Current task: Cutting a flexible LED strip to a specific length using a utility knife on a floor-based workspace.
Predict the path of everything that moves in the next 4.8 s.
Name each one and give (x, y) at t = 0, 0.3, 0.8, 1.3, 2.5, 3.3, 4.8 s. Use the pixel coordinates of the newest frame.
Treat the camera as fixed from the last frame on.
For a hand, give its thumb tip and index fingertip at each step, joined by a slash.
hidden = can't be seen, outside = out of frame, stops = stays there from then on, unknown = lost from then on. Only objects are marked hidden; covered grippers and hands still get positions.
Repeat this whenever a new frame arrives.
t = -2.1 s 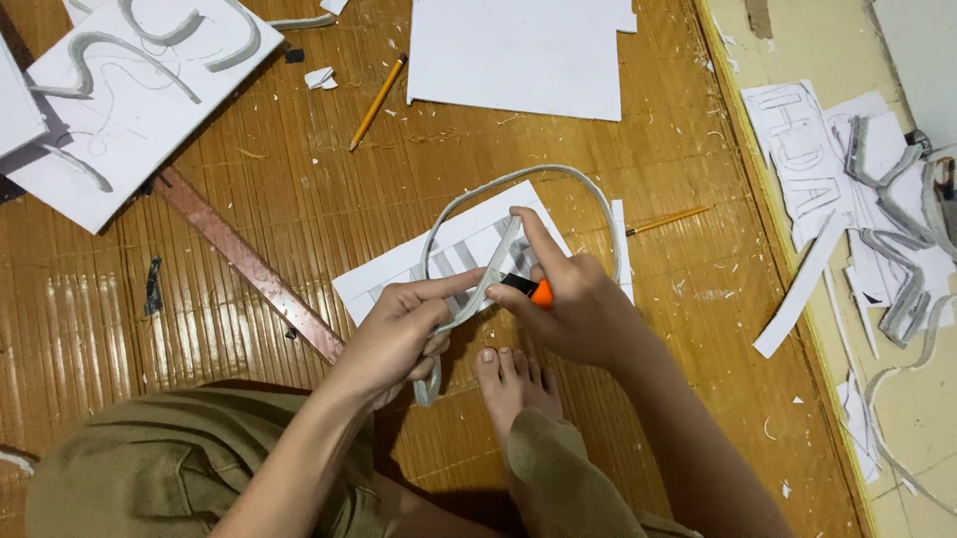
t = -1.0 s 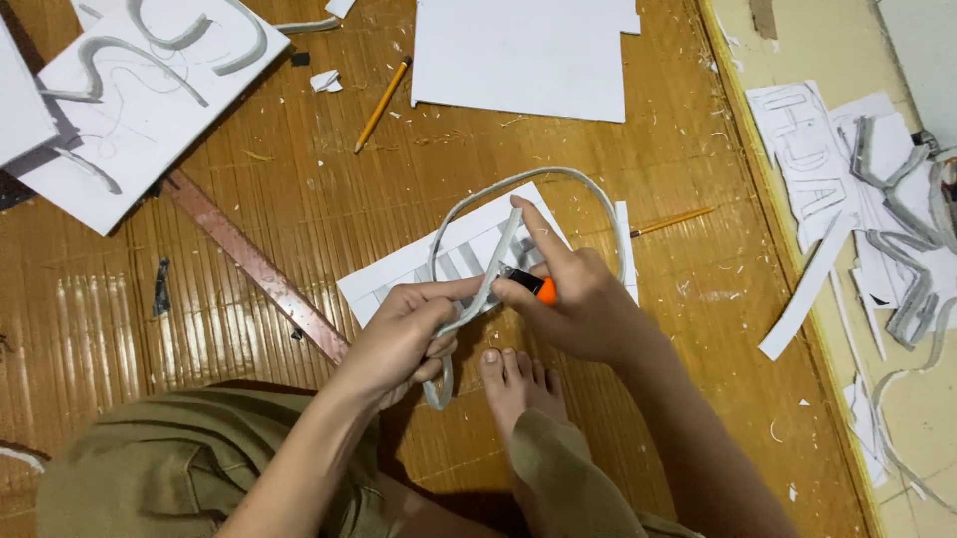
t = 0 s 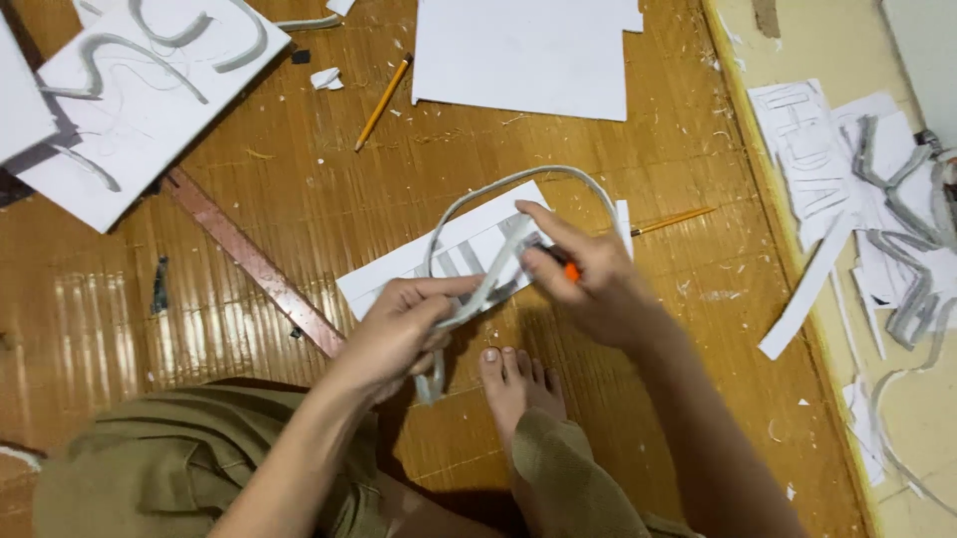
orange and black utility knife: (571, 271) (554, 279) (574, 266) (556, 278) (556, 275) (560, 272) (555, 267)

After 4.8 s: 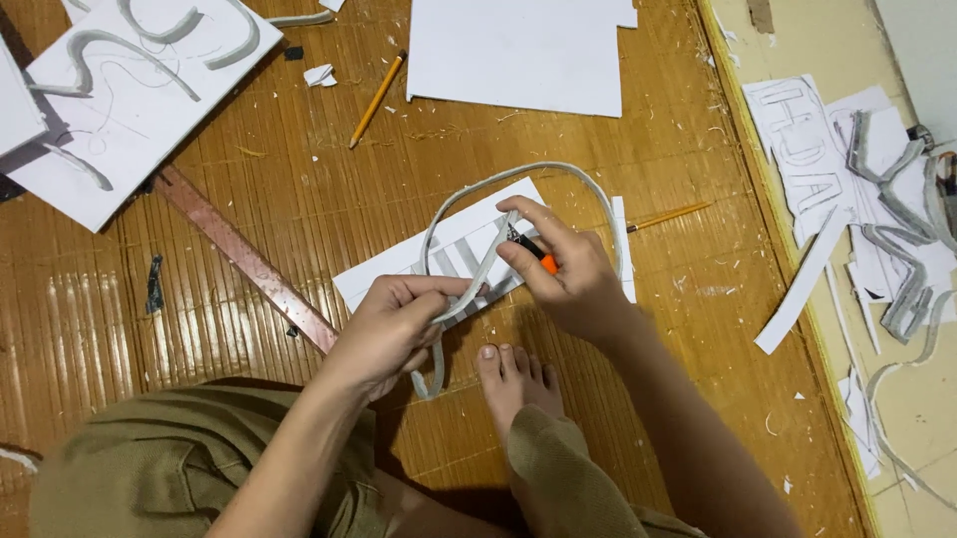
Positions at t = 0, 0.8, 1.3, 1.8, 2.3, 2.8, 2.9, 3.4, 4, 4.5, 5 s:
white flexible LED strip: (426, 244) (426, 242) (425, 244) (424, 240) (438, 272) (502, 239) (508, 227) (518, 220) (512, 144) (502, 126) (492, 118)
orange and black utility knife: (549, 263) (552, 265) (566, 256) (563, 296) (498, 346) (550, 293) (554, 296) (584, 291) (547, 304) (512, 315) (496, 297)
left hand: (444, 308)/(472, 290) (444, 305)/(472, 292) (441, 306)/(471, 293) (424, 261)/(461, 263) (406, 244)/(443, 224) (461, 289)/(468, 264) (459, 289)/(474, 261) (469, 309)/(491, 331) (457, 281)/(476, 297) (450, 274)/(485, 284) (455, 280)/(477, 301)
right hand: (508, 243)/(498, 204) (506, 249)/(498, 200) (524, 229)/(507, 204) (543, 209)/(523, 169) (435, 323)/(441, 303) (510, 264)/(519, 266) (514, 266)/(524, 266) (531, 278)/(510, 283) (542, 256)/(524, 227) (479, 310)/(487, 250) (477, 306)/(484, 260)

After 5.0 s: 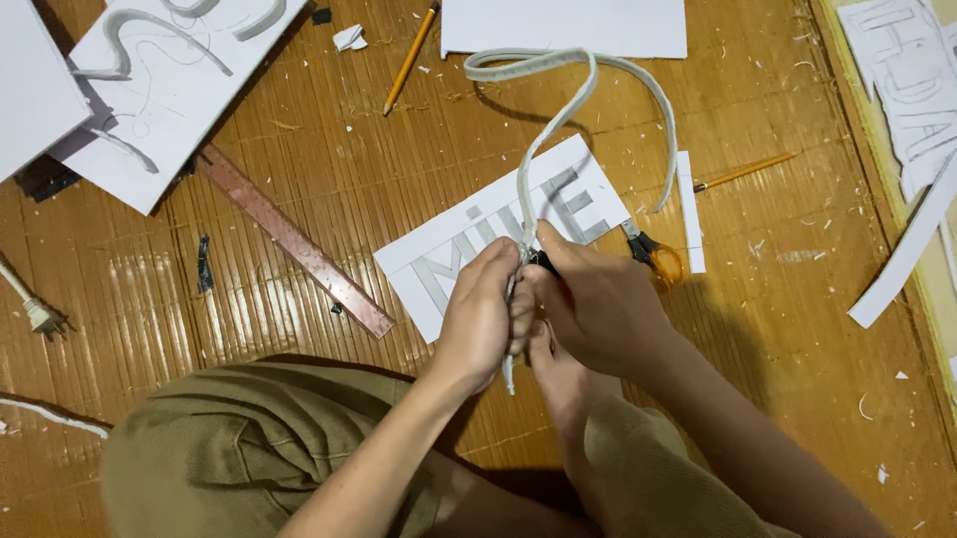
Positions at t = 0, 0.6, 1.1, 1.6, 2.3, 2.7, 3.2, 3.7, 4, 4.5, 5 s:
white flexible LED strip: (541, 63) (550, 98) (546, 88) (547, 89) (539, 80) (547, 83) (550, 99) (548, 109) (547, 111) (549, 116) (548, 128)
orange and black utility knife: (550, 265) (585, 277) (584, 281) (593, 273) (589, 283) (599, 264) (584, 271) (581, 272) (582, 272) (582, 266) (582, 259)
left hand: (506, 248)/(530, 270) (506, 252)/(521, 271) (510, 254)/(521, 275) (515, 256)/(528, 288) (501, 246)/(510, 282) (493, 246)/(505, 284) (487, 245)/(479, 287) (483, 243)/(476, 287) (480, 239)/(472, 281) (475, 238)/(478, 285) (478, 240)/(487, 287)
right hand: (531, 275)/(537, 225) (537, 276)/(545, 208) (535, 275)/(540, 199) (554, 266)/(550, 212) (540, 291)/(532, 214) (564, 236)/(549, 205) (525, 273)/(525, 209) (525, 272)/(512, 213) (524, 272)/(511, 213) (528, 267)/(506, 217) (532, 250)/(508, 219)

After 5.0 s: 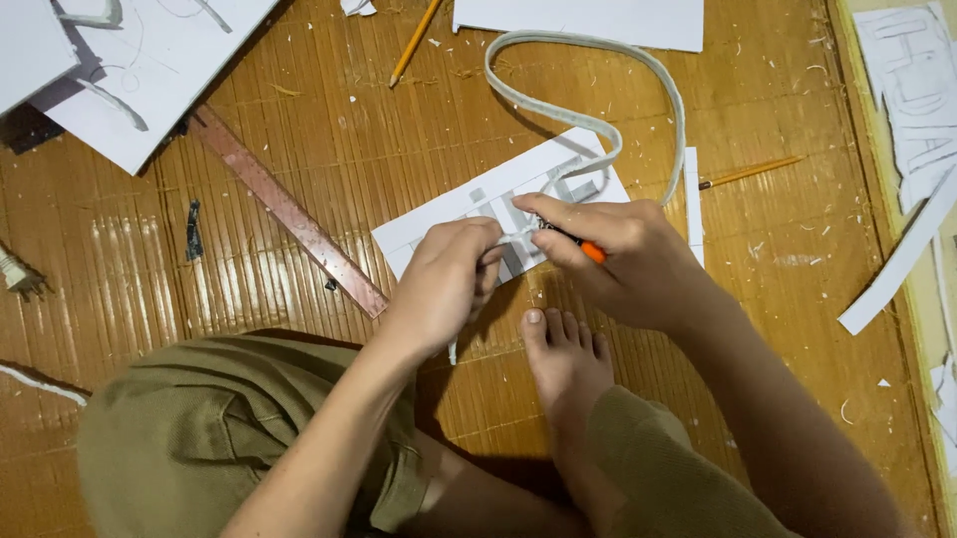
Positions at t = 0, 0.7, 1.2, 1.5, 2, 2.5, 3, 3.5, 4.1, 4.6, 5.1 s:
white flexible LED strip: (568, 115) (570, 94) (571, 89) (570, 88) (563, 54) (564, 111) (565, 134) (560, 132) (556, 139) (551, 147) (551, 120)
orange and black utility knife: (594, 253) (592, 259) (596, 249) (591, 257) (566, 266) (616, 258) (608, 245) (606, 256) (611, 254) (555, 268) (598, 287)
left hand: (486, 228)/(493, 276) (486, 221)/(475, 266) (488, 220)/(474, 266) (489, 220)/(471, 265) (486, 212)/(499, 258) (491, 226)/(494, 266) (496, 240)/(484, 269) (492, 234)/(476, 263) (489, 238)/(476, 262) (483, 233)/(470, 256) (497, 217)/(474, 265)
right hand: (543, 240)/(520, 207) (539, 257)/(517, 200) (548, 246)/(520, 190) (541, 251)/(519, 197) (514, 256)/(574, 132) (522, 260)/(525, 211) (521, 258)/(513, 223) (519, 273)/(504, 226) (522, 260)/(496, 225) (513, 261)/(485, 221) (574, 208)/(542, 175)

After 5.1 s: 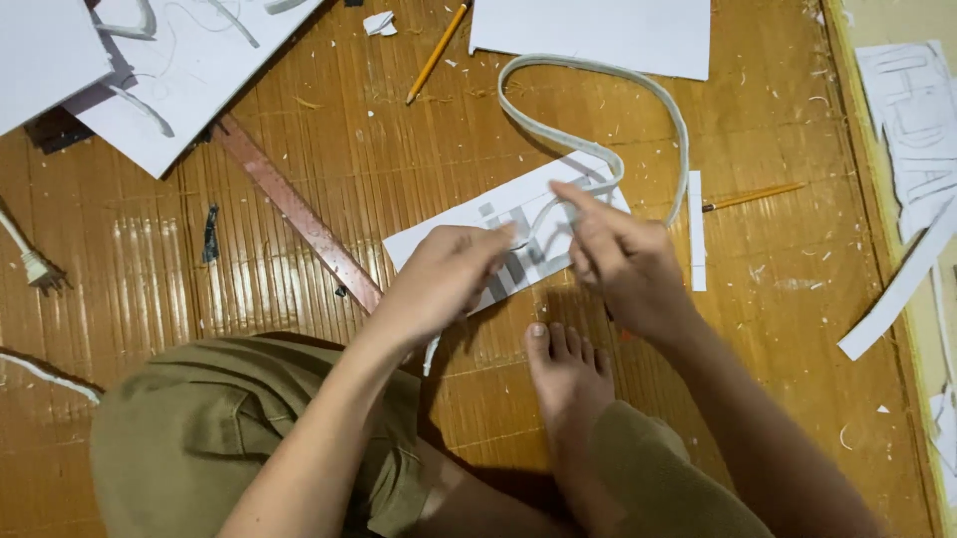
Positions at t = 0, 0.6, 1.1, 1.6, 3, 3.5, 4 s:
white flexible LED strip: (565, 138) (569, 128) (579, 114) (578, 104) (570, 124) stops
orange and black utility knife: (606, 299) (596, 278) (629, 247) (569, 268) (601, 278) stops
left hand: (511, 228)/(487, 273) (500, 212)/(514, 243) (501, 233)/(526, 223) (528, 257)/(530, 233) (548, 253)/(549, 246) (540, 247)/(543, 238) (541, 246)/(544, 238)
right hand: (584, 222)/(554, 190) (627, 234)/(610, 220) (668, 217)/(615, 203) (537, 271)/(545, 241) (571, 269)/(565, 224) (566, 264)/(556, 221) (564, 263)/(557, 217)

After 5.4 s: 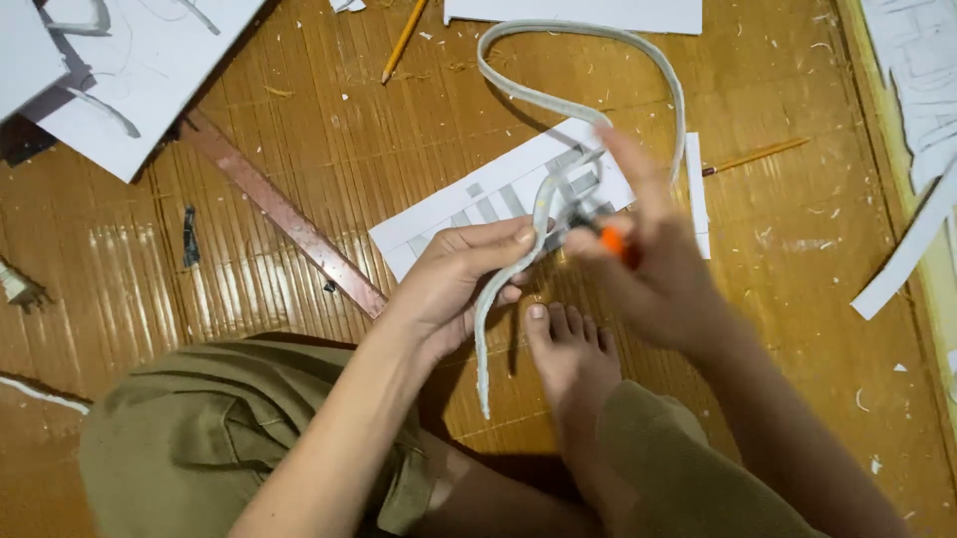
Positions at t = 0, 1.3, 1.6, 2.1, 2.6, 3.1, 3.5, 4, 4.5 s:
white flexible LED strip: (556, 105) (564, 108) (569, 108) (572, 110) (577, 100) (573, 98) (570, 103) (562, 121) (557, 126)
orange and black utility knife: (613, 241) (627, 222) (706, 204) (612, 236) (617, 229) (613, 231) (603, 252) (624, 236) (624, 240)
left hand: (525, 241)/(541, 223) (532, 253)/(552, 206) (525, 259)/(552, 202) (516, 246)/(560, 199) (515, 250)/(562, 203) (513, 245)/(555, 198) (533, 253)/(554, 202) (538, 256)/(555, 212) (537, 266)/(552, 222)
right hand: (578, 230)/(597, 129) (589, 210)/(624, 107) (676, 173)/(709, 99) (567, 227)/(580, 129) (578, 216)/(579, 129) (567, 225)/(574, 133) (555, 249)/(556, 170) (577, 229)/(596, 139) (587, 231)/(593, 148)

